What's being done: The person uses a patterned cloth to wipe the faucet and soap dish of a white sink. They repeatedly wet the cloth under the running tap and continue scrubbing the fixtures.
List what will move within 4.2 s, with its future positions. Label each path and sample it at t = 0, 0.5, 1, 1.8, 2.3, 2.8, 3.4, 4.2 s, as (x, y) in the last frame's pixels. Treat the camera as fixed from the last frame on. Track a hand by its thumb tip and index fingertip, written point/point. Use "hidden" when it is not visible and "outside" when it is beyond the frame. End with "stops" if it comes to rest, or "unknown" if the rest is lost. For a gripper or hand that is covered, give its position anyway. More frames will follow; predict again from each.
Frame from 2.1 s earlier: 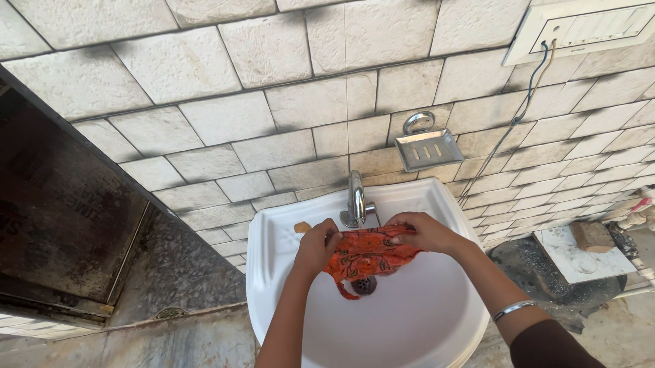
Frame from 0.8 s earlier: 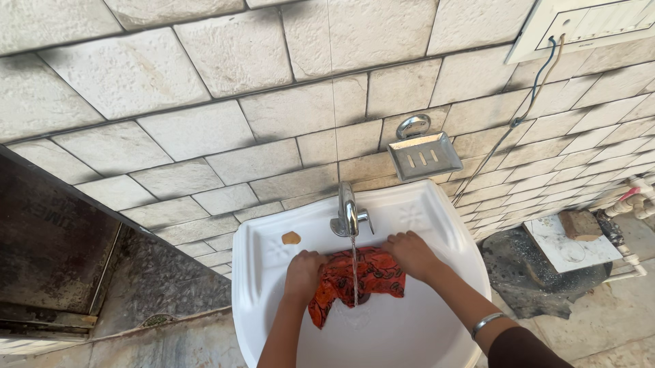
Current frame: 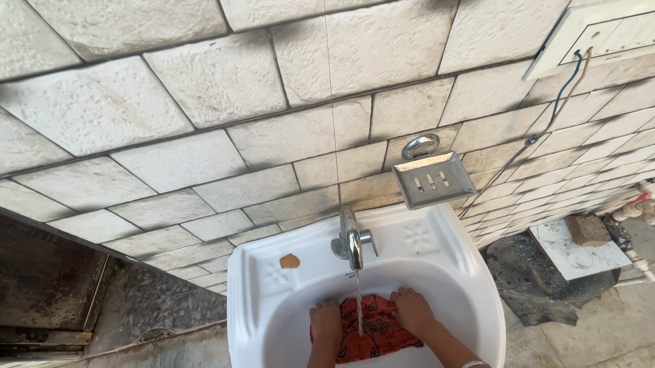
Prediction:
orange patterned cloth: (368, 327) (367, 302) (364, 331) (364, 327) (375, 330) (370, 323) (443, 249) (429, 188)
left hand: (333, 317)/(334, 309) (326, 324)/(325, 319) (330, 341)/(307, 329) (361, 332)/(359, 312) (371, 338)/(359, 333) (362, 324)/(359, 316) (374, 255)/(376, 260) (385, 212)/(379, 187)
right hand: (397, 312)/(394, 300) (416, 310)/(414, 303) (406, 331)/(417, 312) (375, 357)/(368, 349) (378, 342)/(390, 315) (364, 339)/(360, 304) (445, 256)/(462, 229) (431, 202)/(432, 175)

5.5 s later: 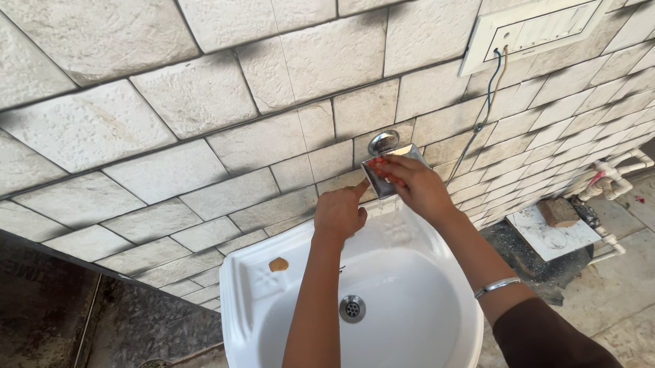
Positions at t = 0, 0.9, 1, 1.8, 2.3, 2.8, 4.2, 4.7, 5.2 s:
orange patterned cloth: (382, 167) (385, 162) (385, 162) (385, 166) (377, 173) (380, 189) (384, 165) (369, 176) (381, 174)
right hand: (391, 181)/(380, 166) (383, 196)/(377, 174) (385, 187)/(379, 170) (397, 174)/(384, 161) (390, 180)/(374, 171) (397, 195)/(381, 189) (395, 181)/(384, 174) (376, 190)/(366, 180) (393, 181)/(380, 176)

